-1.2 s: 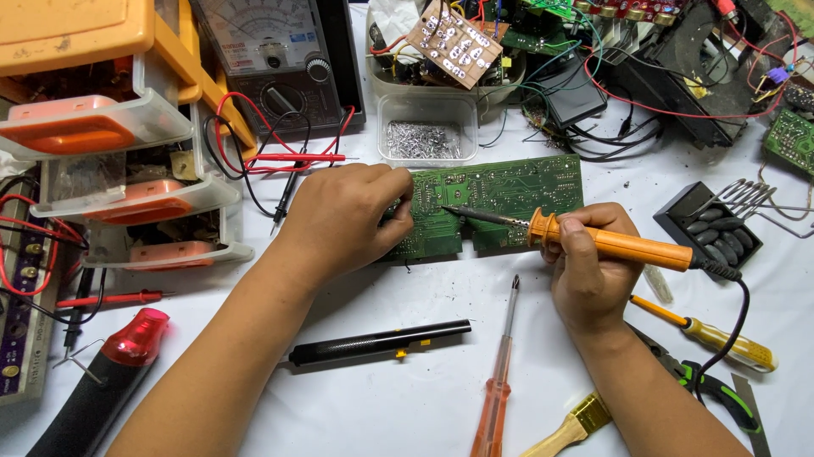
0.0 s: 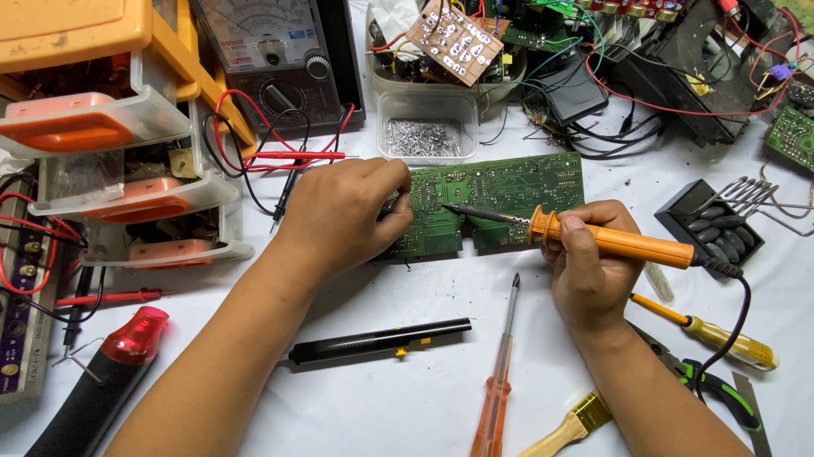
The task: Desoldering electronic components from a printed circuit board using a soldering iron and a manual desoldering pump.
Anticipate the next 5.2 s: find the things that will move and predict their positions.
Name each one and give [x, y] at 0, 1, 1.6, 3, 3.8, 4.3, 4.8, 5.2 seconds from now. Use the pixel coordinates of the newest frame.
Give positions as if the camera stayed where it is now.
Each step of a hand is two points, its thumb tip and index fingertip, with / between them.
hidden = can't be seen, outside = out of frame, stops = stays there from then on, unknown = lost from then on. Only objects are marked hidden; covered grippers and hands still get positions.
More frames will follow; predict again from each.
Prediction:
orange-handled soldering iron: [572, 232] [595, 226] [590, 227] [584, 231] stops
left hand: [404, 192]/[397, 192] [408, 197]/[402, 197] [425, 187]/[417, 192] [421, 192]/[417, 196] [422, 190]/[417, 196] [421, 190]/[417, 196] [418, 182]/[414, 188] [419, 185]/[413, 187]
right hand: [570, 219]/[563, 224] [595, 212]/[584, 217] [589, 211]/[576, 219] [582, 218]/[572, 224] stops

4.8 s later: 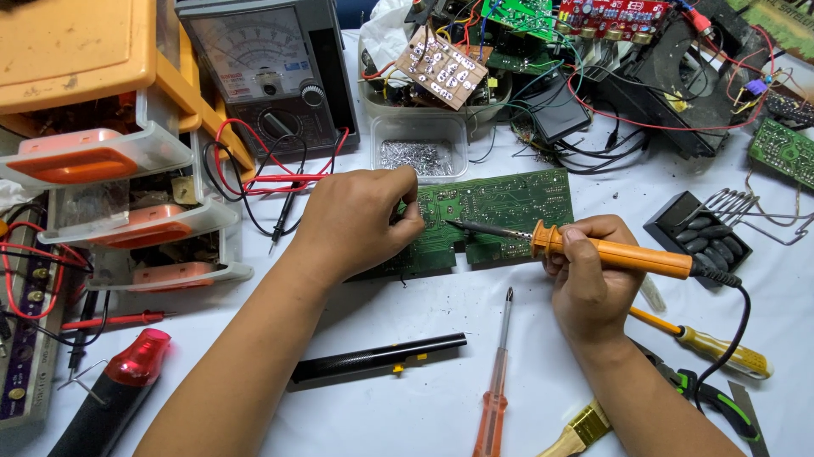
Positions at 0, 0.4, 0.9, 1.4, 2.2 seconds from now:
orange-handled soldering iron: [572, 246] [572, 247] [572, 246] [572, 246] [608, 235]
right hand: [569, 231]/[561, 237] [569, 233]/[560, 238] [570, 232]/[561, 239] [569, 233]/[561, 237] [607, 220]/[598, 225]

